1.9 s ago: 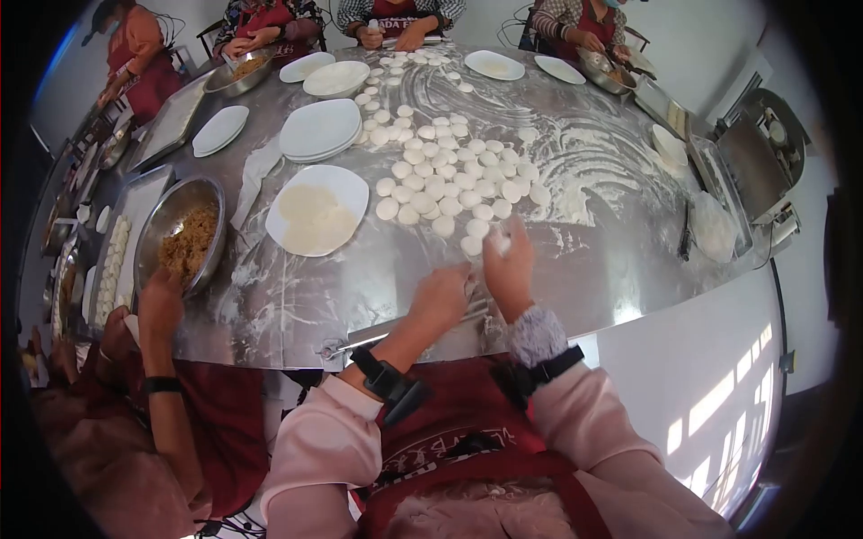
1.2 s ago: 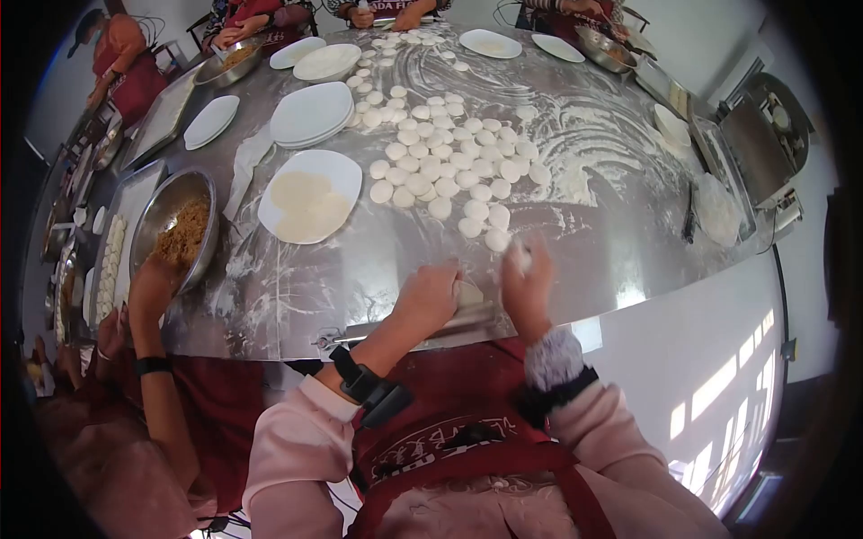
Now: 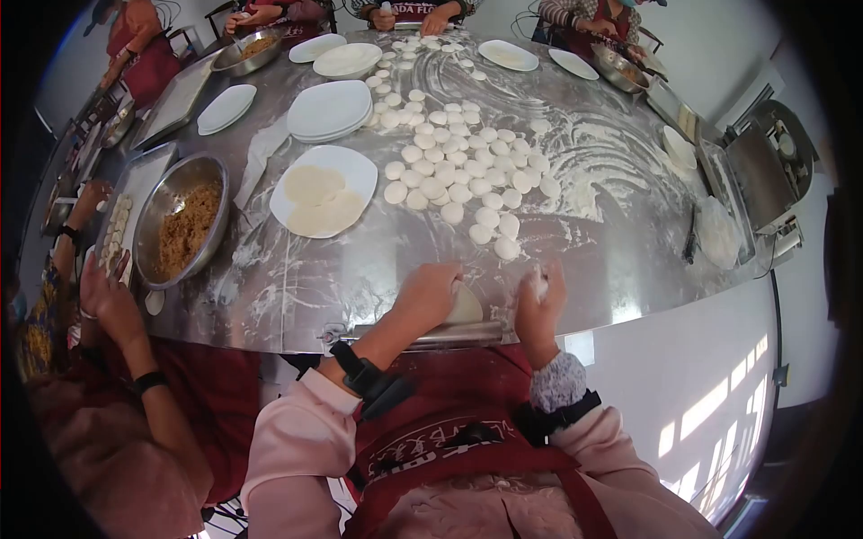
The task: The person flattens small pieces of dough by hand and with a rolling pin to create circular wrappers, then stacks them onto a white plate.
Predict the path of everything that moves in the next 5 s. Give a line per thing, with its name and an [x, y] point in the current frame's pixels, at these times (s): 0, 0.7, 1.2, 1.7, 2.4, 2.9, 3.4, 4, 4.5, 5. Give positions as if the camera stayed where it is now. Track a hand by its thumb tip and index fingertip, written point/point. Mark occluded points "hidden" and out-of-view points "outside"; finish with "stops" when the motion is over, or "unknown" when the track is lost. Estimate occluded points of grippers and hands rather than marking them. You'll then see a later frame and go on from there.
metal rolling pin with white handle: [429, 333] [413, 312] [418, 321] [434, 336] [434, 340] [429, 331] [431, 333] [414, 310] [412, 311] [420, 315]
dough piece: [462, 305] [462, 312] [465, 291] [313, 184] stops
dough piece: [480, 233] [480, 233] [480, 233] [480, 233] [455, 305] [463, 305] [465, 308] hidden hidden [472, 292]
left hand: [451, 282]/[455, 277] [462, 276]/[464, 269] [465, 287]/[466, 278] [383, 205]/[385, 184] [456, 300]/[454, 291] [462, 289]/[457, 286] [457, 293]/[456, 287] [473, 277]/[465, 271] stops
right hand: [523, 273]/[530, 267] [501, 219]/[511, 217] [513, 236]/[519, 232] [524, 270]/[528, 265] [529, 275]/[533, 274] [521, 264]/[527, 260] [520, 263]/[524, 264] [501, 222]/[508, 223] [501, 216]/[508, 217] [507, 225]/[515, 222]

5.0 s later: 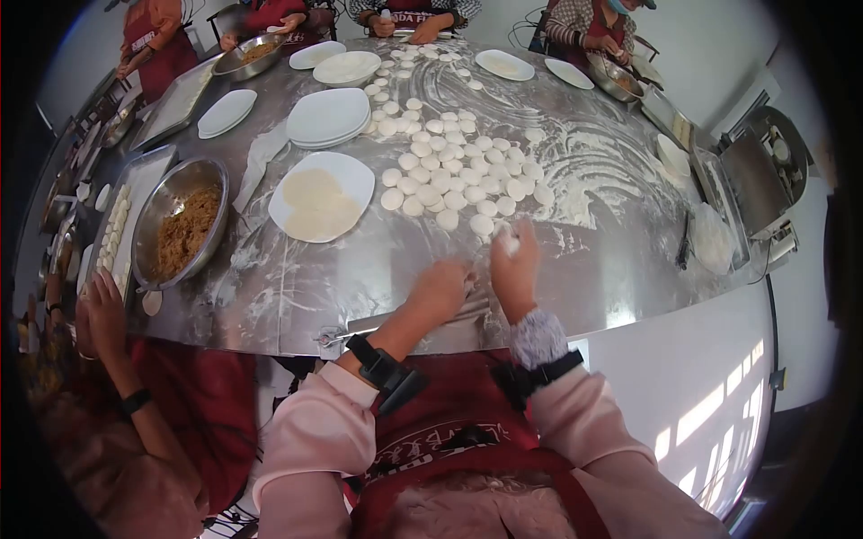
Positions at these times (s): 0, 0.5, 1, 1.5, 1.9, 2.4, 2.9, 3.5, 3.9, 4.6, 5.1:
metal rolling pin with white handle: [415, 318] [417, 323] [427, 338] [425, 337] [425, 337] [428, 339] [422, 338] [445, 336] [433, 342] [412, 315] [410, 311]
dough piece: [467, 296] [467, 299] [458, 307] [457, 309] [456, 306] [451, 307] [432, 279] [315, 188] stops
dough piece: [500, 254] [500, 254] [500, 254] [500, 254] [500, 254] [500, 254] [500, 254] [503, 255] [448, 303] [457, 304] [464, 304]
left hand: [462, 282]/[464, 276] [454, 287]/[457, 279] [449, 289]/[453, 281] [446, 293]/[452, 286] [447, 288]/[448, 280] [443, 287]/[447, 281] [420, 269]/[428, 249] [492, 278]/[500, 268] [446, 298]/[442, 288] [459, 289]/[456, 285] [462, 281]/[457, 276]
right hand: [501, 231]/[509, 228] [505, 249]/[513, 245] [515, 274]/[522, 273] [513, 274]/[520, 271] [513, 271]/[521, 269] [516, 278]/[521, 279] [515, 275]/[519, 271] [520, 270]/[527, 261] [522, 274]/[526, 276] [498, 231]/[505, 227] [493, 220]/[503, 218]

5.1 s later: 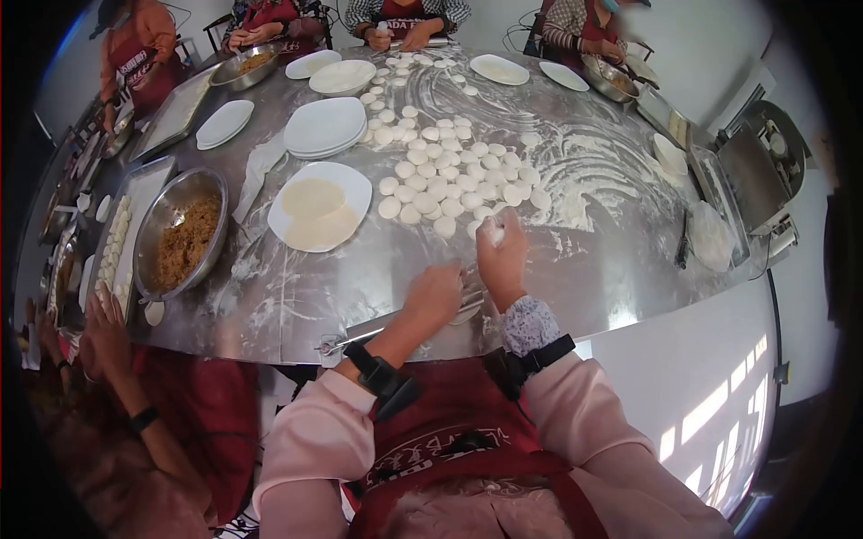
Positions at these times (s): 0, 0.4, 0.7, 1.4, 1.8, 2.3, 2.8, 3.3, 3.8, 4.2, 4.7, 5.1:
metal rolling pin with white handle: [409, 318] [410, 320] [425, 346] [410, 321] [410, 320] [411, 323] [415, 327] [420, 331] [421, 338] [423, 341] [415, 332] [412, 333]
dough piece: [462, 310] [462, 315] [457, 312] [460, 315] [460, 317] [456, 318] [463, 300] [459, 302] [313, 192] stops
dough piece: [445, 226] [445, 226] [445, 226] [445, 226] [445, 226] [445, 226] [445, 226] [445, 226] [445, 226] [429, 261] [443, 289] [455, 313]
left hand: [460, 288]/[455, 283] [459, 293]/[455, 285] [450, 294]/[448, 287] [459, 278]/[457, 273] [460, 284]/[458, 278] [457, 281]/[457, 276] [455, 285]/[458, 279] [455, 300]/[453, 289] [405, 220]/[408, 201] [432, 278]/[435, 269] [462, 301]/[459, 292] [450, 302]/[445, 299]
right hand: [489, 227]/[499, 224] [489, 229]/[498, 228] [507, 272]/[513, 267] [492, 224]/[498, 225] [487, 230]/[497, 224] [492, 232]/[501, 225] [499, 243]/[508, 241] [503, 255]/[511, 249] [508, 272]/[513, 266] [511, 278]/[515, 274] [501, 250]/[507, 245] [503, 259]/[511, 251]

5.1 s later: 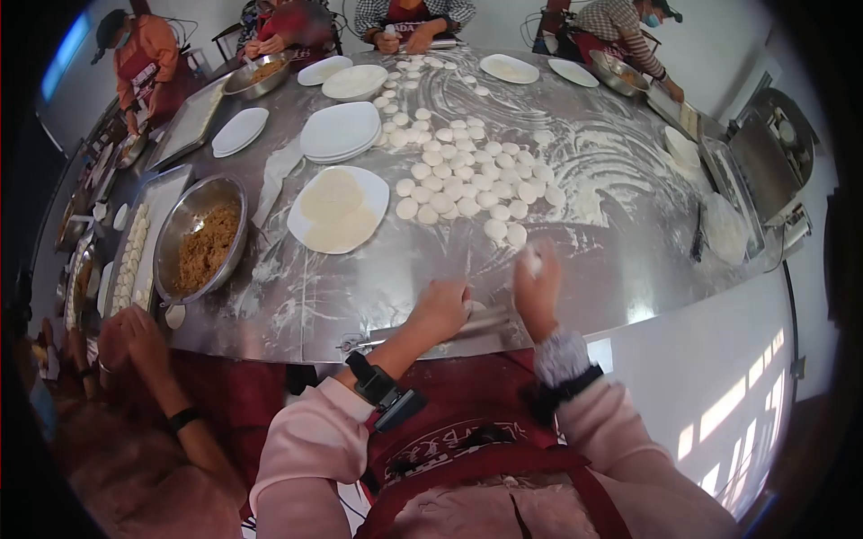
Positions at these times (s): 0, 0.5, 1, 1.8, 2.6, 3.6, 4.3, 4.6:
metal rolling pin with white handle: [431, 330] [432, 322] [432, 318] [445, 341] [440, 326] [437, 339] [439, 336] [445, 339]
dough piece: [473, 310] [475, 305] [477, 313] [474, 312] [475, 300] [464, 309] [333, 196] [333, 196]
dough piece: [407, 209] [407, 209] [407, 209] [407, 209] [407, 209] [407, 209] [403, 223] [429, 298]
left hand: [468, 300]/[464, 296] [474, 294]/[470, 291] [474, 289]/[472, 284] [465, 296]/[464, 288] [466, 291]/[466, 283] [462, 301]/[463, 288] [416, 241]/[421, 231] [433, 300]/[424, 294]
right hand: [519, 255]/[527, 247] [510, 236]/[518, 234] [505, 229]/[515, 223] [528, 278]/[535, 278] [514, 248]/[527, 243] [529, 267]/[534, 267] [524, 267]/[530, 262] [529, 272]/[533, 273]

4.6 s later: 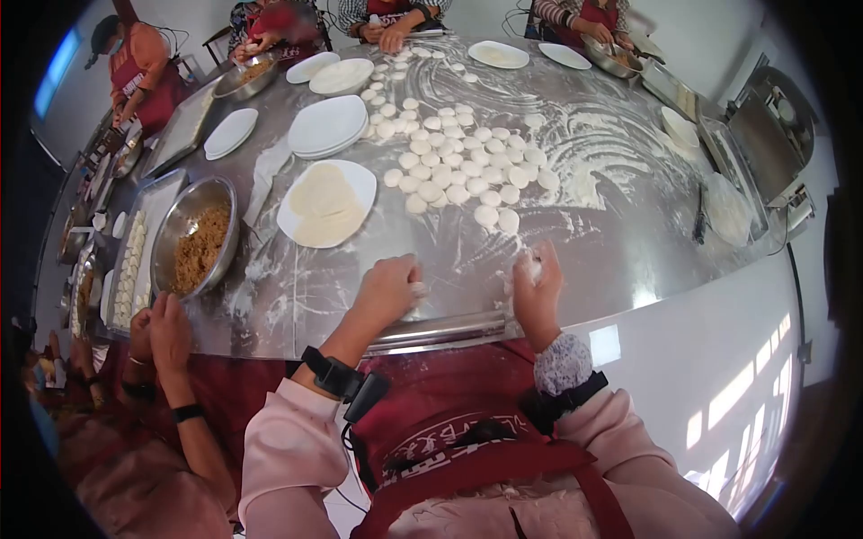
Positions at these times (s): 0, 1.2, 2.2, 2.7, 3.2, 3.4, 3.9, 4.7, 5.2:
metal rolling pin with white handle: [434, 330] [429, 327] [422, 315] [419, 311] [418, 308] [427, 327] [431, 333] [414, 308] [427, 328]
dough piece: [418, 288] [473, 299] [471, 292] [467, 301] [462, 309] [469, 295] [462, 300] [464, 304] [333, 202]
left hand: [422, 290]/[412, 284] [460, 293]/[458, 287] [465, 281]/[463, 276] [468, 276]/[468, 271] [464, 268]/[463, 266] [460, 279]/[460, 272] [453, 279]/[455, 275] [457, 272]/[455, 266] [338, 204]/[330, 187]
right hand: [519, 258]/[523, 258] [517, 260]/[523, 261] [500, 227]/[509, 223] [495, 223]/[506, 219] [494, 214]/[503, 211] [516, 255]/[524, 253] [519, 267]/[528, 261] [490, 211]/[500, 207] [521, 252]/[522, 255]

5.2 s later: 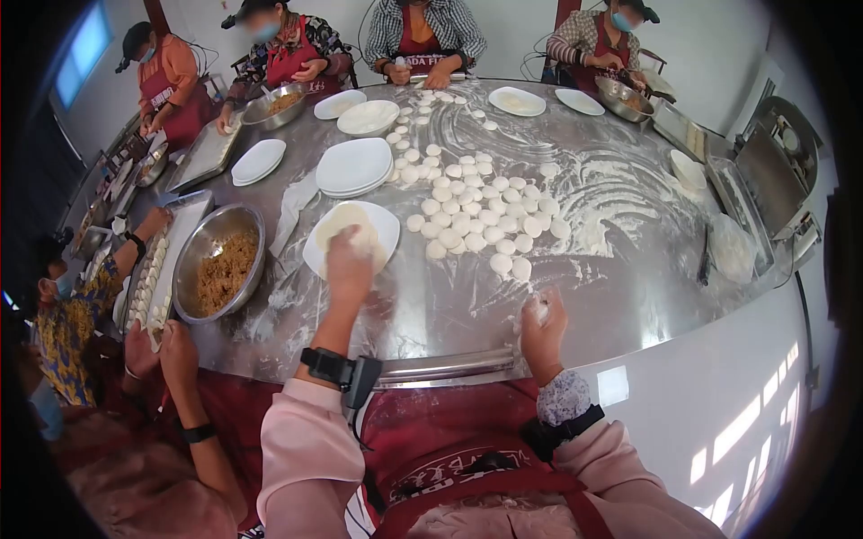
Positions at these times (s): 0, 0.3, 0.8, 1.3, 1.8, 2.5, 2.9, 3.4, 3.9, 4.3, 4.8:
metal rolling pin with white handle: [442, 365] [444, 364] [445, 373] [446, 367] [444, 367] [433, 347] [441, 355] [437, 353] [435, 351] [449, 373] [439, 355]
dough piece: [359, 243] [345, 230] stops
dough piece: [436, 249] [445, 281] [462, 338] [478, 341] [479, 339] [481, 343] [481, 335] [480, 335] [476, 349] [450, 342] [478, 334]
left hand: [364, 246]/[358, 230] [445, 271]/[446, 256] [463, 336]/[460, 328] [476, 328]/[472, 325] [473, 327]/[469, 319] [483, 318]/[481, 311] [470, 326]/[471, 320] [475, 319]/[476, 313] [479, 315]/[477, 311] [443, 327]/[441, 321] [472, 325]/[472, 317]
right hand: [532, 300]/[532, 302] [526, 300]/[531, 296] [537, 312]/[542, 313] [528, 304]/[534, 301] [525, 304]/[533, 297] [505, 259]/[513, 258] [519, 287]/[527, 284] [514, 274]/[522, 271] [512, 272]/[521, 271] [535, 320]/[538, 321] [516, 280]/[523, 278]

